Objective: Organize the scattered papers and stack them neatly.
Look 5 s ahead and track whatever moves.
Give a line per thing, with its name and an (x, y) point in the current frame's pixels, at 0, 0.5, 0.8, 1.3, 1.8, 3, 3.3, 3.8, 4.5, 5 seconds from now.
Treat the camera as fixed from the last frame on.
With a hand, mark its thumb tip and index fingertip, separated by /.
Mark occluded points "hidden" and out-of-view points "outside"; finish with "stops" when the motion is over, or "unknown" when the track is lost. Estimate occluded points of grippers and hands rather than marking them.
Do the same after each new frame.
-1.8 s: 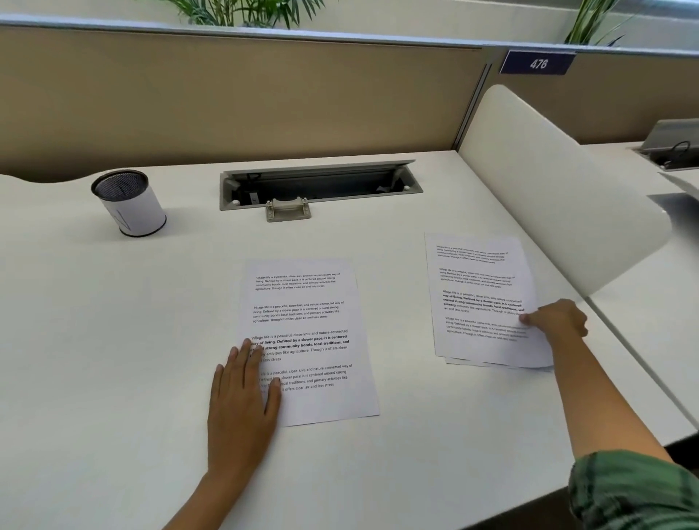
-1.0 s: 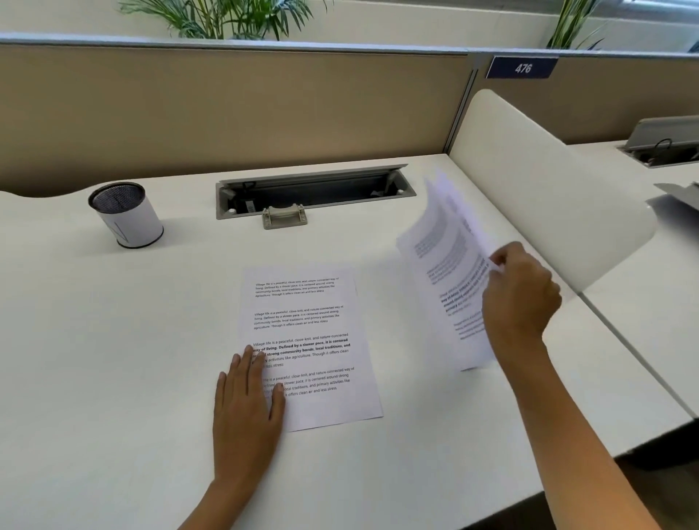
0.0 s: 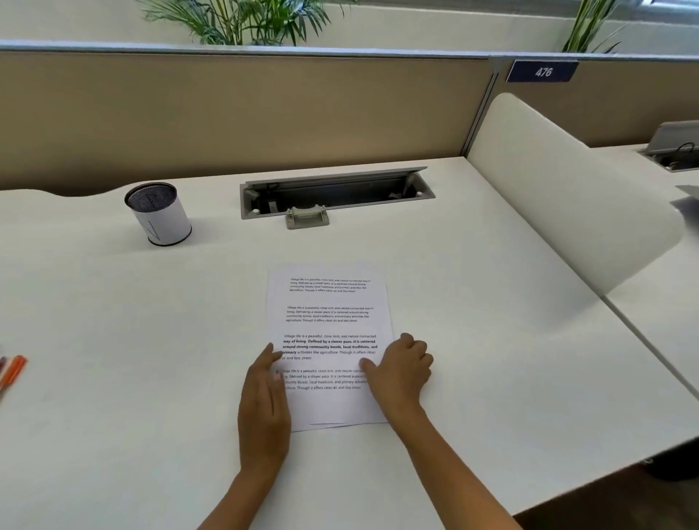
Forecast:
printed white paper sheets: (331, 344) (327, 344) (322, 342) (293, 302) (236, 300) (244, 333) (245, 335) (252, 299) (279, 326) (281, 334)
left hand: (270, 373)/(276, 351) (278, 372)/(283, 355) (274, 371)/(281, 355) (214, 350)/(218, 332) (143, 338)/(143, 343) (148, 358)/(153, 361) (156, 364)/(158, 365) (87, 331)/(20, 306) (186, 362)/(181, 352) (189, 361)/(184, 351)
right hand: (365, 358)/(402, 343) (355, 366)/(387, 348) (350, 347)/(376, 338) (342, 320)/(351, 302) (308, 334)/(320, 317) (326, 330)/(319, 325) (326, 335)/(319, 331) (289, 260)/(294, 253) (298, 312)/(288, 296) (293, 310)/(284, 296)

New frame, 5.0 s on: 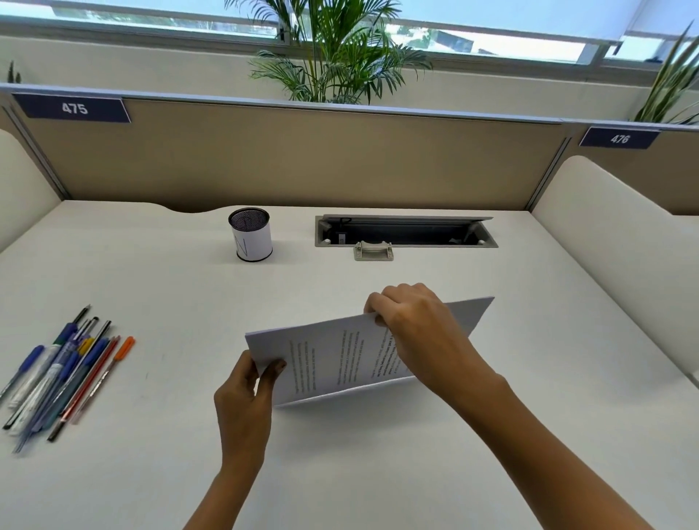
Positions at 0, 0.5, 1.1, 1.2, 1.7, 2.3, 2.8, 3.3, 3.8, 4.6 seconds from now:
printed white paper sheets: (360, 352) (336, 323) (362, 275) (362, 282) (340, 328) (344, 335) (362, 321) (356, 351) (345, 341) (366, 308)
left hand: (276, 363)/(275, 353) (241, 343)/(244, 346) (242, 344)/(237, 326) (259, 345)/(250, 321) (279, 333)/(273, 323) (276, 349)/(276, 350) (253, 327)/(216, 292) (282, 366)/(277, 351) (274, 355)/(278, 356) (314, 358)/(315, 353)
right hand: (375, 330)/(369, 317) (447, 314)/(483, 294) (422, 308)/(420, 303) (423, 303)/(423, 305) (407, 327)/(408, 330) (404, 346)/(403, 340) (391, 299)/(397, 292) (377, 333)/(373, 326) (399, 302)/(410, 264) (412, 339)/(419, 325)

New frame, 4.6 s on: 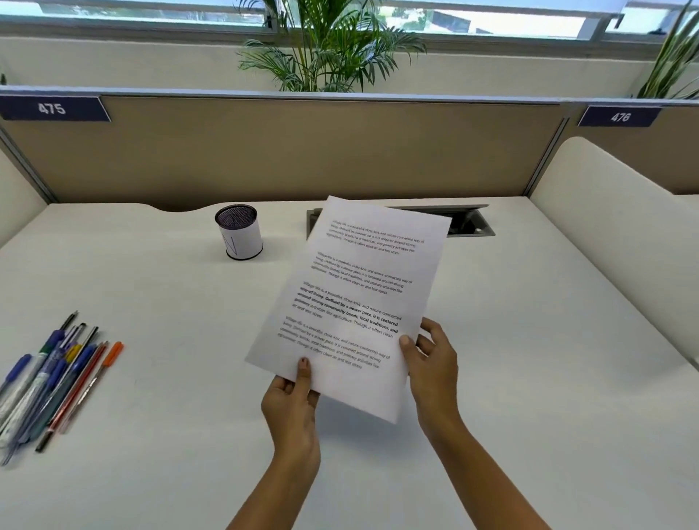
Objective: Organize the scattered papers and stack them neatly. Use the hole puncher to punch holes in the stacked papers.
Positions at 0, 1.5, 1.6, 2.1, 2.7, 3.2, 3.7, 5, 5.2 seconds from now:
printed white paper sheets: (355, 306) (452, 299) (454, 296) (423, 315) (397, 347) (394, 346) (385, 349) stops
grey metal hole puncher: hidden (371, 244) (368, 248) (333, 309) (325, 342) stops
left hand: (302, 359)/(304, 354) (367, 239)/(360, 242) (362, 239)/(358, 243) (320, 300)/(323, 307) (316, 327)/(311, 334) (315, 326)/(307, 331) (315, 326)/(308, 331) (316, 319)/(309, 328) (317, 318)/(308, 328)
right hand: (403, 337)/(410, 321) (497, 307)/(493, 296) (498, 306)/(495, 294) (468, 325)/(464, 312) (446, 351)/(439, 337) (443, 352)/(438, 338) (436, 353)/(429, 339) stops

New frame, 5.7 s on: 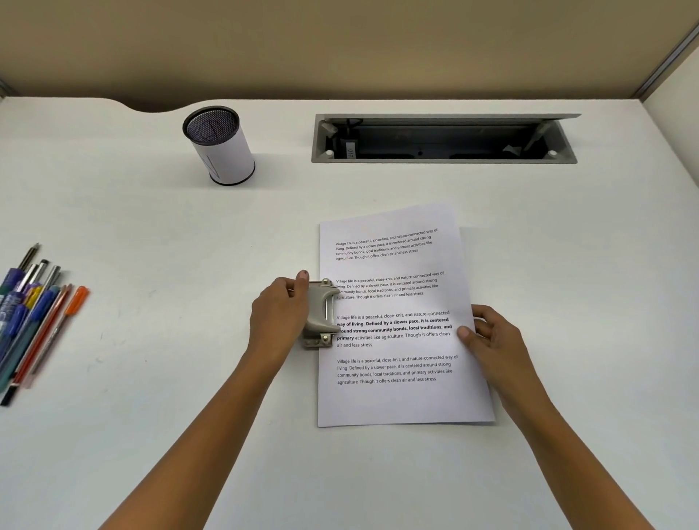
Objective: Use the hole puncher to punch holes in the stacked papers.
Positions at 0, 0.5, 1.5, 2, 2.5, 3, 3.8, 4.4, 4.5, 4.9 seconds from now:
printed white paper sheets: (398, 317) (397, 318) (396, 321) (396, 320) (396, 321) (398, 320) (396, 323) (415, 321) (426, 318) (449, 302)
grey metal hole puncher: (319, 314) (326, 333) (329, 327) (327, 302) (326, 306) (325, 311) (331, 331) (332, 334) (331, 329) (320, 346)
left hand: (298, 270)/(300, 289) (341, 251)/(316, 224) (371, 283)/(321, 233) (361, 278)/(308, 234) (353, 273)/(307, 235) (350, 272)/(306, 236) (348, 269)/(306, 238) (349, 260)/(307, 239) (337, 253)/(304, 239) (335, 268)/(342, 250)
right hand: (461, 331)/(455, 314) (461, 331)/(455, 313) (461, 331)/(455, 314) (459, 331)/(454, 314) (459, 330)/(453, 315) (459, 330)/(454, 315) (459, 327)/(454, 314) (481, 329)/(476, 314) (489, 330)/(485, 316) (516, 328)/(514, 313)

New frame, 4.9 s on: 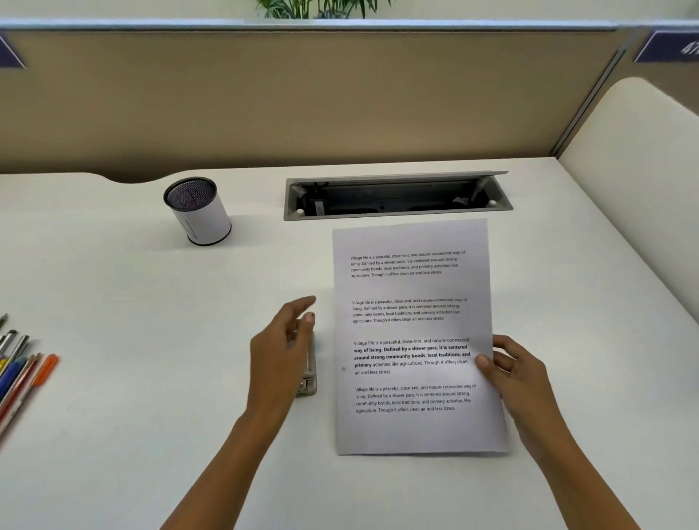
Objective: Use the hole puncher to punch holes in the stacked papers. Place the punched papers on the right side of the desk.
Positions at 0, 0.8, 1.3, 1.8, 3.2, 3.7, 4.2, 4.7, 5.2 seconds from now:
printed white paper sheets: (416, 339) (422, 262) (431, 298) (438, 307) (468, 343) (463, 349) (489, 325) (530, 257) (552, 270)
left hand: (308, 315)/(314, 297) (336, 298)/(346, 298) (352, 320)/(357, 315) (333, 310)/(295, 272) (353, 340)/(358, 332) (355, 346)/(359, 336) (337, 326)/(335, 297) (413, 353)/(398, 316) (413, 358)/(397, 323)
right hand: (478, 358)/(474, 344) (497, 314)/(497, 308) (504, 331)/(503, 329) (536, 296)/(526, 299) (498, 351)/(490, 325) (494, 351)/(487, 332) (512, 306)/(517, 292) (612, 221)/(602, 212) (623, 258)/(613, 254)

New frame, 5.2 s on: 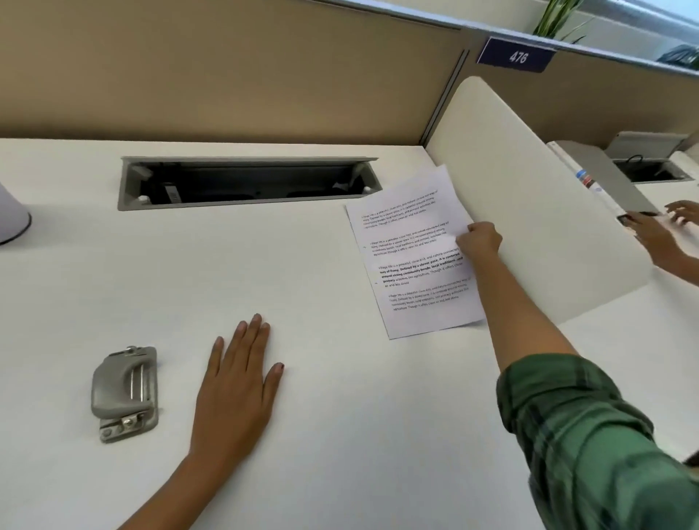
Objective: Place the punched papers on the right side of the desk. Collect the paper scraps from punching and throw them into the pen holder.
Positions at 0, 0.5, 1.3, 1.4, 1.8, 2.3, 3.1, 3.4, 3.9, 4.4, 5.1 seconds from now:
grey metal hole puncher: (126, 392) (126, 392) (126, 392) (126, 392) (134, 390) (69, 408) outside stops
tiny round paper scrap: hidden hidden hidden hidden hidden (138, 358) (138, 358) (138, 358) (134, 362) (154, 348) hidden
left hand: (275, 363)/(262, 325) (275, 363)/(261, 324) (127, 344)/(128, 326) (100, 356)/(97, 344) (115, 376)/(112, 375) (20, 407)/(28, 407) outside (115, 430)/(113, 412) (116, 428)/(126, 428) (105, 448)/(129, 431) (129, 425)/(134, 417)
right hand: (469, 241)/(462, 237) (462, 241)/(470, 231) (318, 313)/(324, 288) (279, 342)/(289, 309) (248, 371)/(269, 326) (252, 372)/(270, 330) (252, 368)/(258, 338) (171, 351)/(166, 344) (150, 355)/(139, 354) (180, 346)/(154, 350) (205, 371)/(179, 394)

